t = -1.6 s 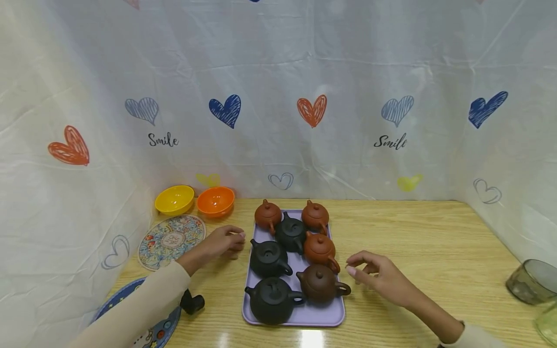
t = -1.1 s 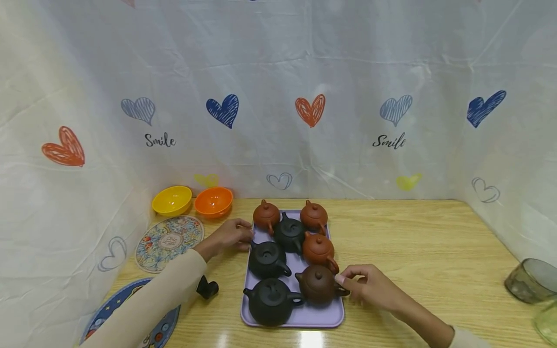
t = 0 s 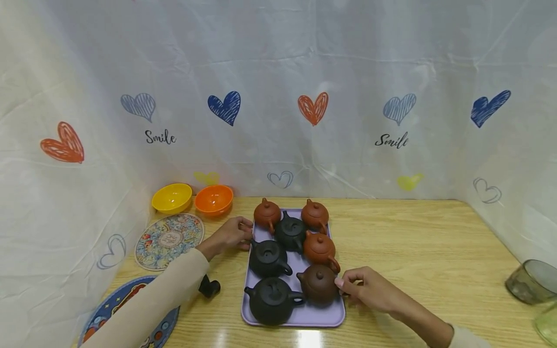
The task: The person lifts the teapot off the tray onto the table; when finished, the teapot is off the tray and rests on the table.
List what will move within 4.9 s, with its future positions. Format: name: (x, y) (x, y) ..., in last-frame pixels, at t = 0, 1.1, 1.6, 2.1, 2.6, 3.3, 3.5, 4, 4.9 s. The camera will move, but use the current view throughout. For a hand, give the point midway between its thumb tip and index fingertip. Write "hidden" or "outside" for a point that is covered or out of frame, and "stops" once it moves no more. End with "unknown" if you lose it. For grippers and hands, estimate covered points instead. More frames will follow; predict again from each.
dark brown teapot: (319, 284) (331, 276) (350, 242) (359, 223) (357, 211) (346, 204) stops
right hand: (337, 290) (351, 276) (369, 243) (374, 221) (370, 210) (359, 203) (358, 202) (358, 200) (372, 199)

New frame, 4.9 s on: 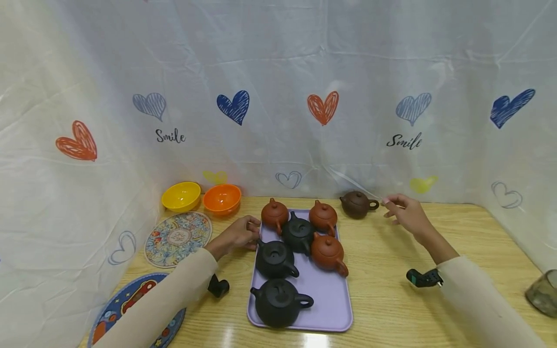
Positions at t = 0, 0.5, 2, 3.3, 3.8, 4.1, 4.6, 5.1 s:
larger red clay teapot: (327, 252) (327, 252) (329, 260) (350, 239) (358, 231) (358, 229) stops
right hand: (382, 201) (357, 243) (342, 268) (368, 244) (377, 234) (377, 230) stops

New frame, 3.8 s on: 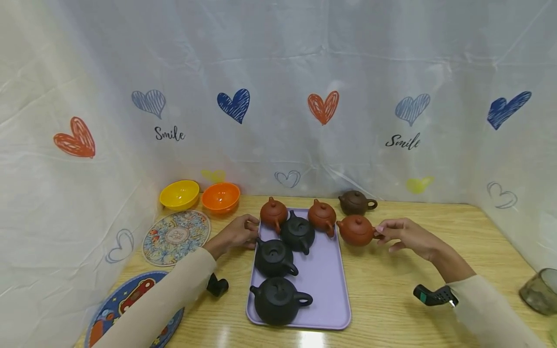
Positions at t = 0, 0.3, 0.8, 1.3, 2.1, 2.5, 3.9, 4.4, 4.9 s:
right hand: (376, 233) (376, 229) (375, 227) (375, 226) (385, 216) (379, 230) (300, 296) (297, 301) (299, 302)

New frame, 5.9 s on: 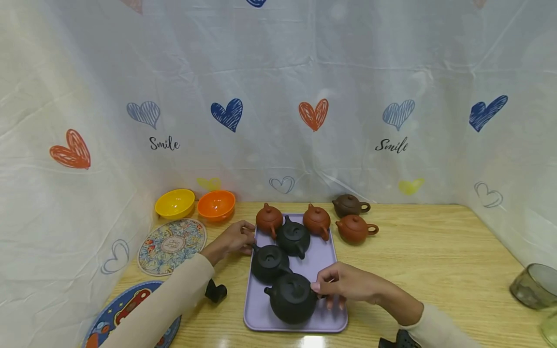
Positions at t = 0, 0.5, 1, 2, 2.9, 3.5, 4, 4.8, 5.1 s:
black teapot: (292, 298) (313, 288) (336, 274) (361, 260) stops
right hand: (316, 294) (338, 285) (359, 273) (383, 259) (381, 260) (387, 247) (375, 250) (308, 275) (294, 275)

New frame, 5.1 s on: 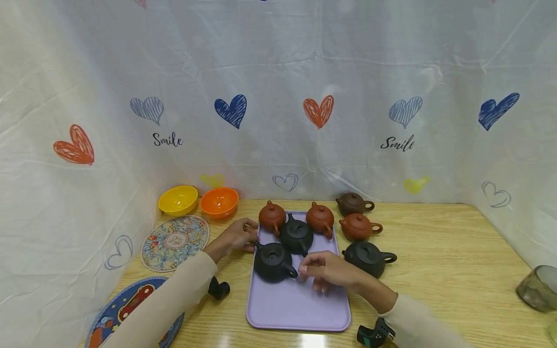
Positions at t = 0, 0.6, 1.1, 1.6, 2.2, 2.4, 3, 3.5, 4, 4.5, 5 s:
black teapot: (273, 262) (273, 262) (273, 262) (276, 269) (297, 283) (309, 288) (344, 298) (369, 307) stops
right hand: (297, 273) (284, 275) (284, 274) (291, 281) (321, 294) (335, 299) (377, 308) (403, 315) (407, 316) (406, 315) (406, 304)

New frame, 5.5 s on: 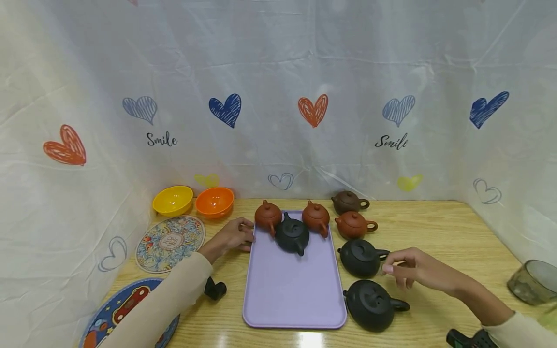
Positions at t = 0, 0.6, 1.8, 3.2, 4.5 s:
small black teapot: (292, 235) (292, 235) (291, 235) (298, 241) (347, 225)
right hand: (384, 272) (325, 243) (298, 242) (312, 245) (366, 221)

